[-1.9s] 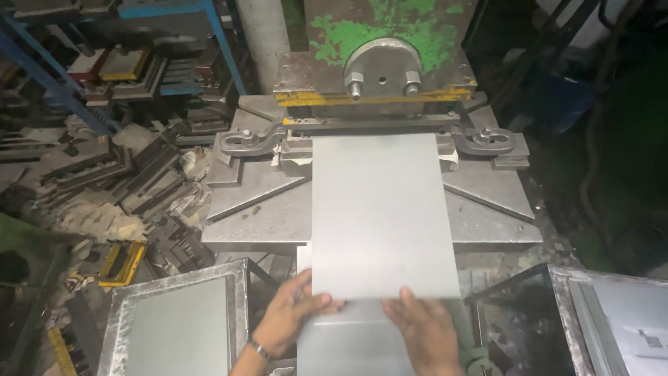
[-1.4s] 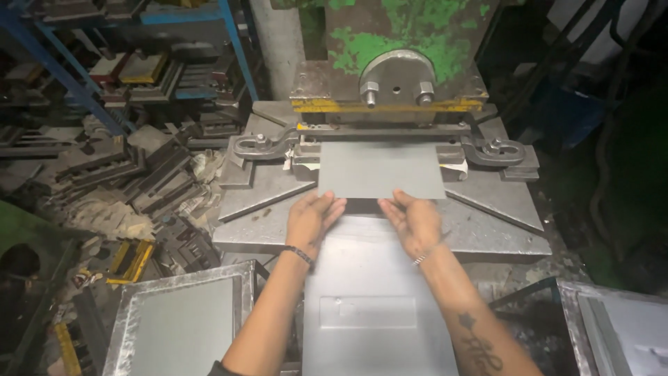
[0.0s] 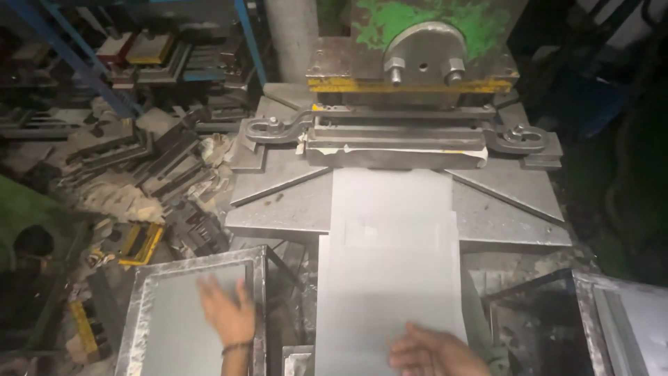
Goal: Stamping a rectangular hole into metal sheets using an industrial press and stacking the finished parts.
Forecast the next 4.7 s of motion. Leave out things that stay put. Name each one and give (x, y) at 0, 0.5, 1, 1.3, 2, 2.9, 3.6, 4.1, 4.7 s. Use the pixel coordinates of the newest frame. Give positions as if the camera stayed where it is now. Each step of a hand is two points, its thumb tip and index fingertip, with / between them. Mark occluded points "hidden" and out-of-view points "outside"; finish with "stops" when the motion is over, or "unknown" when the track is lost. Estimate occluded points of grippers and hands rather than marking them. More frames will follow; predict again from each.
grey metal sheet: (392, 266) (392, 303) (392, 303) (392, 303) (392, 303) (392, 303) hidden hidden hidden
grey metal sheet: (190, 329) (190, 329) (183, 264) (387, 220) (404, 151) (393, 146) (396, 252) (399, 308) (399, 308)
grey metal sheet: hidden hidden hidden (202, 317) (202, 317) (202, 317) (280, 276) (349, 241) (407, 208)
right hand: (415, 320)/(405, 342) (411, 312)/(398, 327) (389, 325)/(377, 336) (403, 323)/(385, 308) (427, 187)/(421, 187) (414, 174)/(413, 173) (407, 315)/(392, 334) (369, 344)/(363, 328) (425, 307)/(427, 278)

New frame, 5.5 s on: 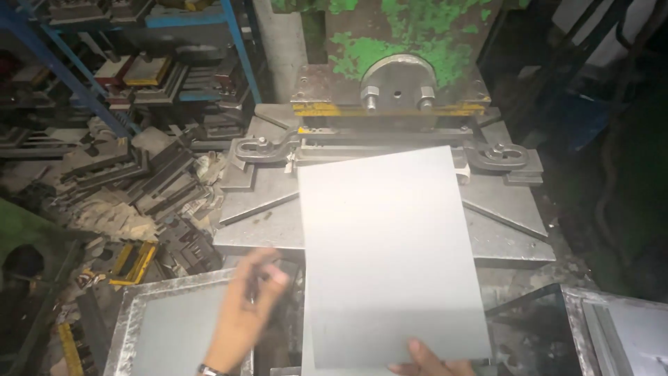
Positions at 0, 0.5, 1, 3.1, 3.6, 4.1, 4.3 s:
grey metal sheet: (385, 195) (385, 175) (390, 172) (384, 333) stops
grey metal sheet: (177, 336) (177, 336) (177, 336) hidden hidden (244, 253) (363, 242)
left hand: (284, 280)/(273, 251) (331, 213)/(337, 212) (333, 198)/(336, 197) unknown

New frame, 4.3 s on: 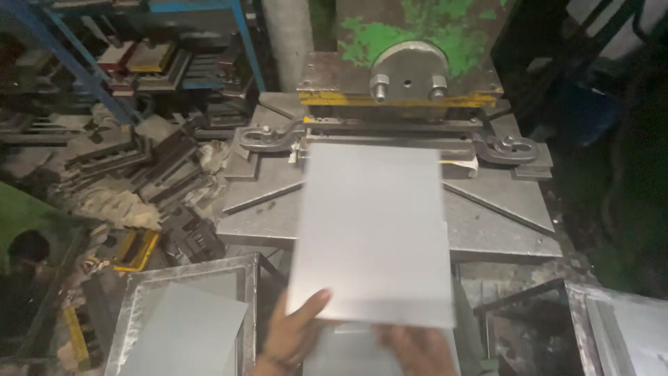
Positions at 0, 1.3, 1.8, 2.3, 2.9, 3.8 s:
grey metal sheet: (373, 232) (386, 155) (391, 184) (374, 328) stops
grey metal sheet: (186, 339) (186, 339) (186, 339) (90, 321) (388, 221) (385, 159)
left hand: (323, 291)/(329, 271) (318, 193)/(323, 192) unknown
right hand: (380, 326)/(393, 289) (405, 187)/(401, 186) (395, 228)/(382, 242) (381, 350)/(371, 375) (408, 303)/(408, 287) (405, 183)/(408, 180)

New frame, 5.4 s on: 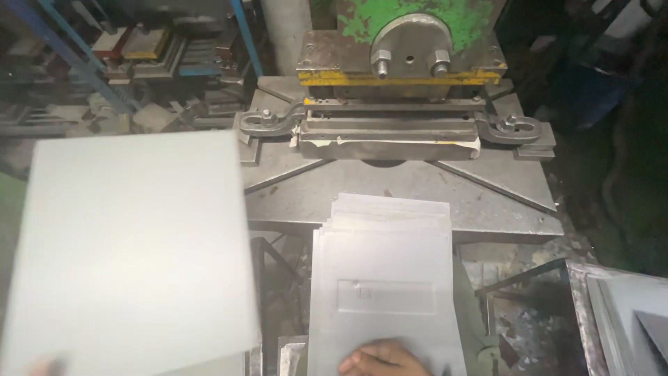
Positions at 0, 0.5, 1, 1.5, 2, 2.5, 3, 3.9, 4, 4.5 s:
grey metal sheet: hidden (390, 200) (389, 149) (381, 144) (381, 149) (391, 186) (387, 311) stops
grey metal sheet: hidden (193, 318) (193, 318) (193, 318) (193, 318) (193, 318) (185, 253) (386, 146) stops
right hand: (356, 357)/(349, 368) (414, 274)/(406, 267) (405, 175)/(401, 176) (400, 174)/(396, 175) (399, 174)/(395, 176) (406, 252)/(396, 252) (373, 338)/(362, 337) (422, 175)/(419, 176) (418, 174)/(417, 174) (415, 173)/(416, 174)

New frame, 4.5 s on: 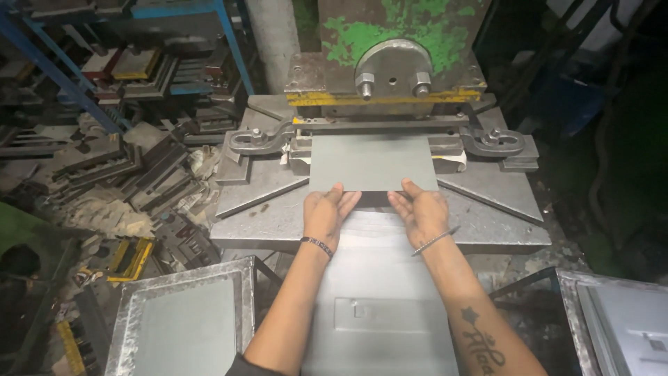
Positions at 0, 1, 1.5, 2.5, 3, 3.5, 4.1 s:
grey metal sheet: (373, 157) (371, 181) (377, 208) (374, 311) stops
grey metal sheet: (188, 332) (188, 332) (188, 332) (188, 332) (236, 289) (290, 239) (389, 158)
left hand: (338, 183)/(350, 190) (210, 179)/(215, 178) (323, 210)/(319, 219) (227, 349)/(194, 346) unknown
right hand: (406, 182)/(407, 183) (394, 318)/(382, 334) (380, 299)/(368, 305) (381, 356)/(391, 333) unknown

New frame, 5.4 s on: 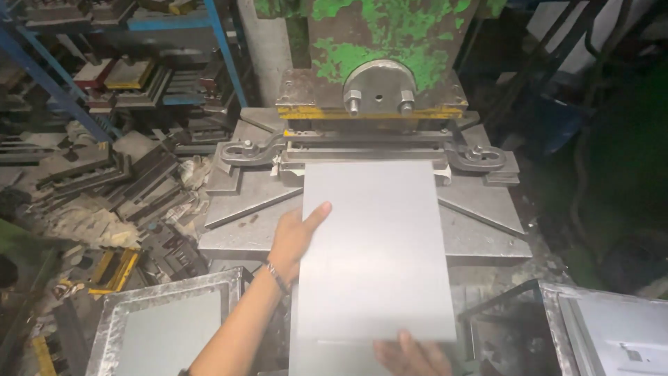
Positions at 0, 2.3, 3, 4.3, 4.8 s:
grey metal sheet: (374, 261) (373, 336) stops
grey metal sheet: (167, 336) (153, 307) (382, 214) (369, 168) (374, 174)
left hand: (329, 208)/(333, 212) outside/(127, 350) (366, 263)/(359, 249) (224, 340)/(219, 320) unknown

